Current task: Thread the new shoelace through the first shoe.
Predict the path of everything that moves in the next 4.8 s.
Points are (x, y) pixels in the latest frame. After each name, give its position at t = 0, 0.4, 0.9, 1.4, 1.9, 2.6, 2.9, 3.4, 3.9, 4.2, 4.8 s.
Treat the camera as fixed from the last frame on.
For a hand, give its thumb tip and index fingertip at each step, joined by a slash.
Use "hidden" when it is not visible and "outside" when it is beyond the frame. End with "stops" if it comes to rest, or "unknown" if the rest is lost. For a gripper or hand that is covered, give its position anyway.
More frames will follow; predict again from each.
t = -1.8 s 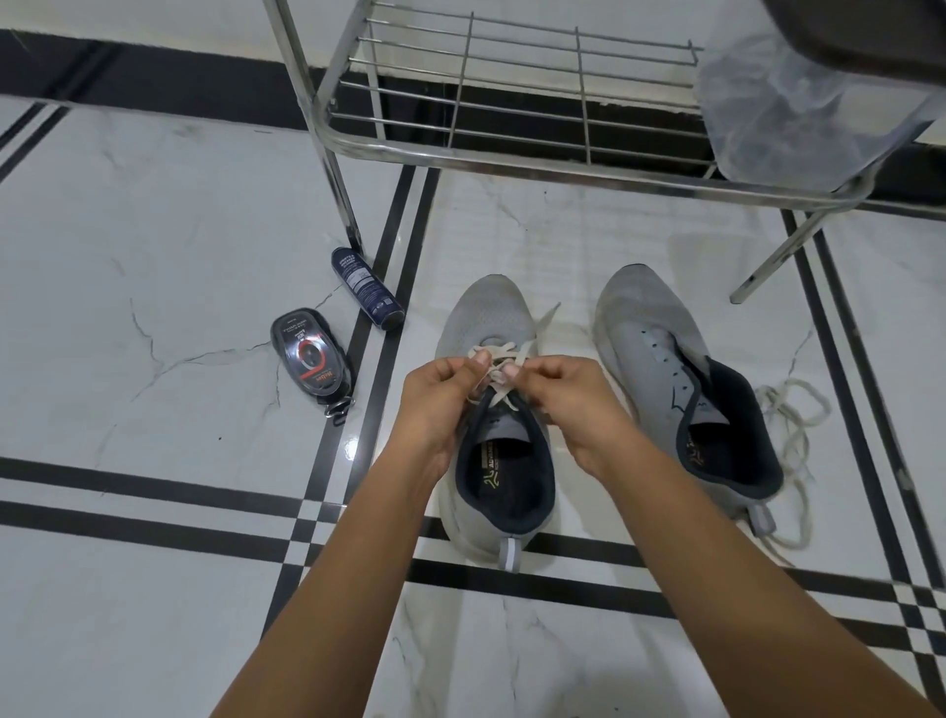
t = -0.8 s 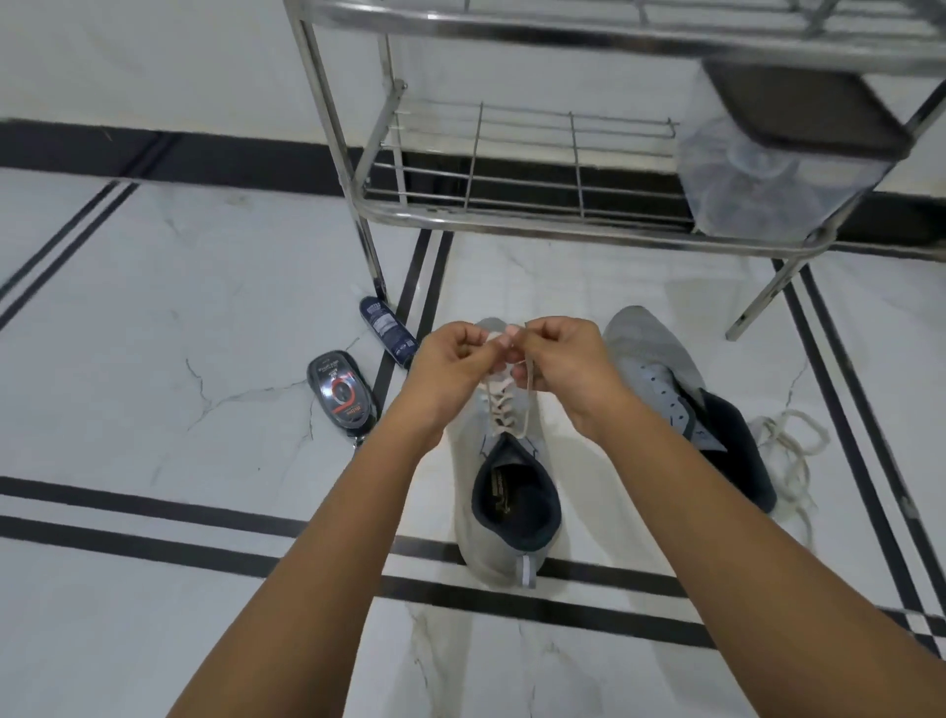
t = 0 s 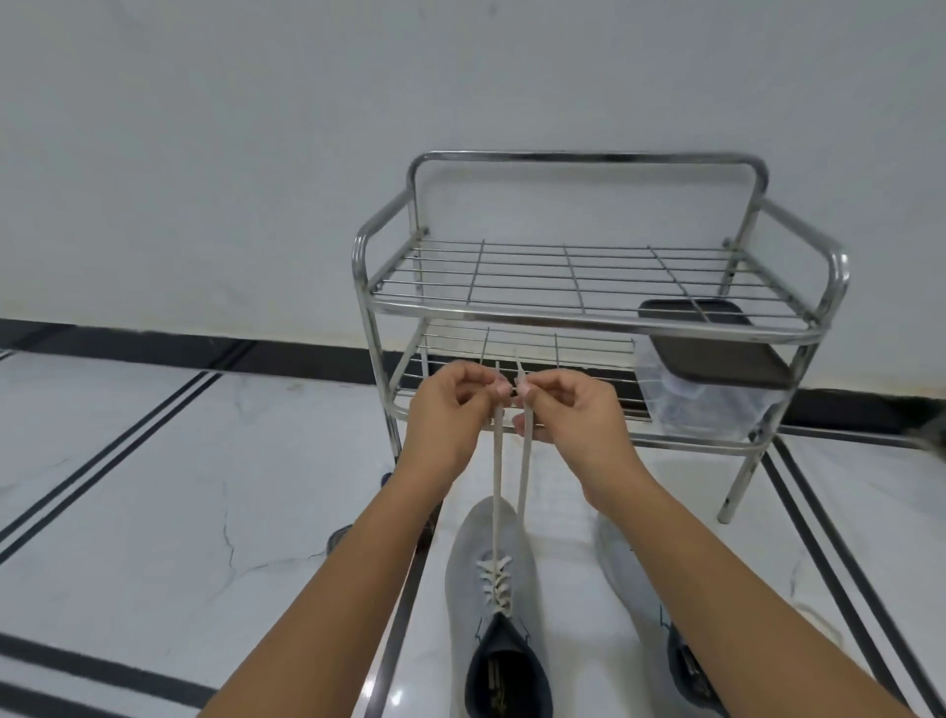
cream flat shoelace: (506, 496) (507, 498) (501, 500) (501, 498) (502, 500) (506, 499) (506, 498) (505, 498) (491, 593) (495, 590) (483, 584)
left hand: (509, 386)/(505, 379) (507, 380)/(508, 369) (498, 375)/(502, 363) (503, 373)/(509, 358) (509, 374)/(515, 357) (509, 373)/(517, 356) (510, 370)/(519, 355) (510, 373)/(517, 358) (429, 503)/(436, 490) (476, 606)/(479, 585) (454, 587)/(463, 603)
right hand: (521, 386)/(515, 386) (518, 383)/(514, 379) (507, 380)/(508, 373) (506, 374)/(508, 368) (510, 372)/(510, 367) (514, 375)/(510, 367) (515, 374)/(510, 363) (515, 374)/(512, 367) (538, 517)/(528, 492) (518, 639)/(520, 620) (514, 569)/(507, 577)

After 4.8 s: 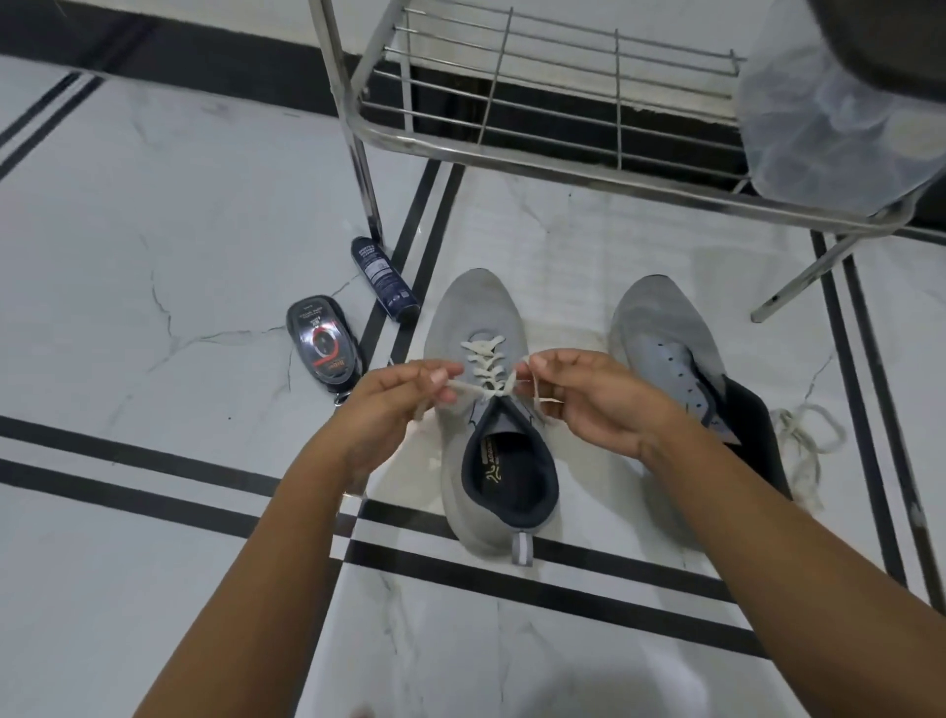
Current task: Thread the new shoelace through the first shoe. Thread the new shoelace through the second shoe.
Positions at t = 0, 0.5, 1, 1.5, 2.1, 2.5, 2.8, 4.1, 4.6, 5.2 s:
gray sneaker: (491, 412) (491, 412) (491, 412) (491, 412) (491, 412) (491, 412) (491, 412) (450, 415) (443, 406) (443, 406)
cream flat shoelace: (488, 376) (490, 362) (498, 355) (485, 354) (485, 361) (482, 369) (474, 368) (457, 379) (549, 385) (549, 385)
cream flat shoelace: (807, 449) (807, 449) (807, 449) (807, 449) (807, 449) (807, 449) (807, 449) (807, 449) (807, 449) (789, 474)
left hand: (451, 377)/(462, 395) (485, 334)/(497, 318) (494, 353)/(477, 308) (485, 352)/(482, 372) (491, 355)/(486, 362) (486, 348)/(486, 359) (485, 345)/(487, 363) (456, 363)/(439, 338) (745, 339)/(725, 347) (774, 361)/(762, 350)
right hand: (527, 361)/(520, 370) (490, 349)/(475, 354) (485, 351)/(482, 354) (486, 369)/(504, 336) (481, 366)/(505, 351) (486, 368)/(483, 355) (493, 367)/(481, 360) (496, 373)/(482, 361) (767, 327)/(755, 330) (787, 401)/(772, 382)

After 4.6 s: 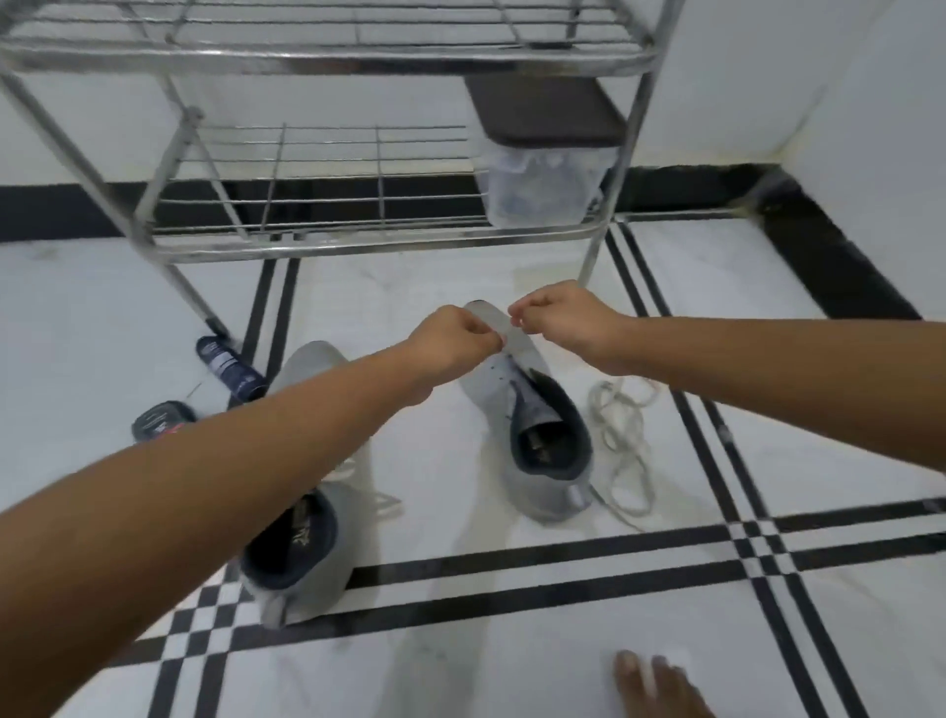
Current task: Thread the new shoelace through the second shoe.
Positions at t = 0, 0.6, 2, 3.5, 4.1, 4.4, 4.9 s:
gray sneaker: (526, 413) (526, 413) (526, 413) (526, 439) (529, 446) (524, 456) (524, 465)
cream flat shoelace: (622, 440) (620, 429) (613, 384) (593, 416) (604, 410) (603, 416) (603, 426)
left hand: (502, 338)/(498, 348) (564, 346)/(560, 339) (581, 312)/(571, 319) (536, 403)/(526, 399) (534, 400)/(533, 403) (512, 416)/(513, 404) (527, 390)/(524, 390)
right hand: (522, 324)/(528, 326) (600, 372)/(589, 361) (580, 347)/(572, 320) (528, 371)/(526, 378) (516, 379)/(522, 388) (502, 404)/(530, 394) (543, 408)/(540, 413)

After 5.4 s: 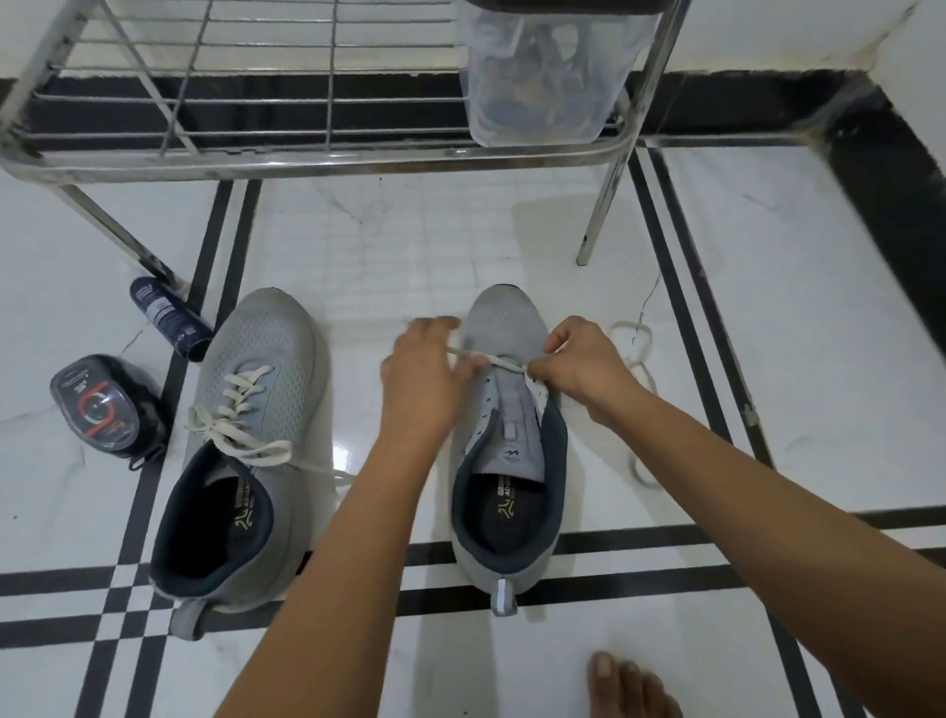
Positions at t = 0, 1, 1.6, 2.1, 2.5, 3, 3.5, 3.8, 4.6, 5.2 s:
cream flat shoelace: (569, 370) (491, 359) (474, 353) (477, 357) (499, 366) (511, 371) (505, 372) (511, 334) (540, 355) (545, 361)
left hand: (476, 349)/(456, 323) (348, 333)/(347, 343) (402, 341)/(394, 336) (454, 342)/(444, 353) (493, 365)/(471, 336) (506, 375)/(484, 348) (499, 345)/(476, 362) (454, 322)/(447, 347) (494, 324)/(486, 356) (479, 330)/(476, 357)
right hand: (530, 368)/(547, 349) (532, 363)/(554, 344) (538, 364)/(562, 345) (539, 365)/(563, 347) (539, 381)/(545, 371) (556, 364)/(566, 369) (484, 366)/(480, 350) (538, 347)/(534, 327) (523, 360)/(520, 339) (531, 340)/(524, 343)

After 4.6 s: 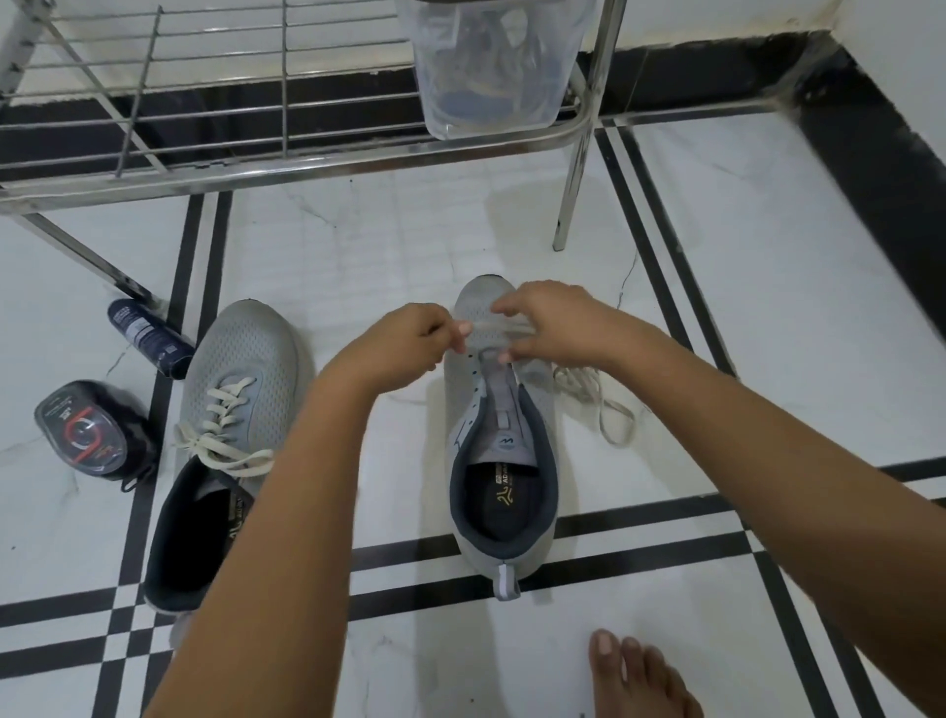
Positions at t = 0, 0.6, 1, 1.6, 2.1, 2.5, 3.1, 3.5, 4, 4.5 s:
gray sneaker: (500, 428) (500, 428) (501, 427) (507, 424) (504, 424) (513, 425) (511, 420) (519, 423) stops
cream flat shoelace: (517, 343) (523, 349) (569, 381) (588, 362) (582, 369) (588, 366) (456, 345) (475, 360) (489, 342) (472, 348)
left hand: (468, 317)/(463, 349) (454, 324)/(454, 351) (501, 367)/(457, 351) (459, 366)/(452, 398) (457, 369)/(456, 398) (451, 357)/(462, 359) (378, 352)/(367, 353) (466, 349)/(472, 348) (459, 341)/(465, 334) (450, 332)/(444, 340)
right hand: (501, 350)/(499, 330) (507, 329)/(502, 333) (501, 342)/(497, 347) (491, 348)/(482, 360) (484, 348)/(479, 361) (465, 361)/(491, 380) (476, 367)/(496, 392) (479, 366)/(493, 395) (481, 362)/(493, 384) (512, 342)/(525, 370)

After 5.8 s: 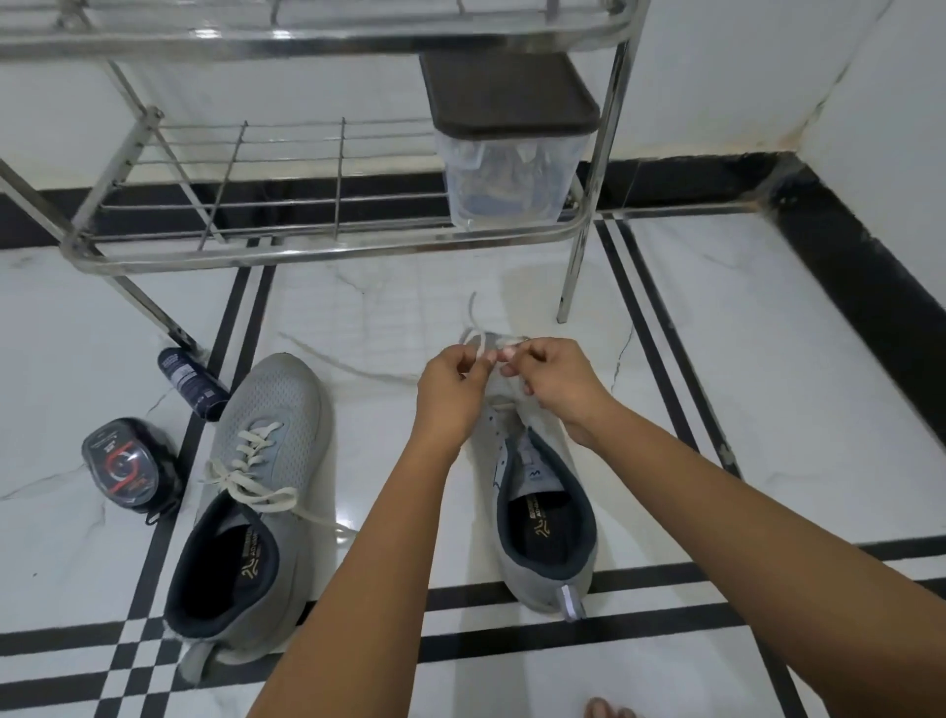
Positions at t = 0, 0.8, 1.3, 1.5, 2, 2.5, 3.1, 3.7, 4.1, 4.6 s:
cream flat shoelace: (492, 351) (514, 261) (512, 332) (508, 354) (516, 365) (531, 370) (519, 259) (529, 124) outside outside
left hand: (492, 347)/(489, 374) (504, 231)/(511, 246) (512, 295)/(515, 306) (499, 337)/(507, 346) (511, 371)/(515, 384) (512, 365)/(514, 380) (519, 190)/(522, 218) outside outside outside
right hand: (510, 346)/(496, 356) (526, 230)/(517, 267) (520, 306)/(517, 312) (526, 336)/(522, 346) (532, 378)/(538, 381) (528, 333)/(532, 352) (528, 155)/(520, 189) outside outside outside

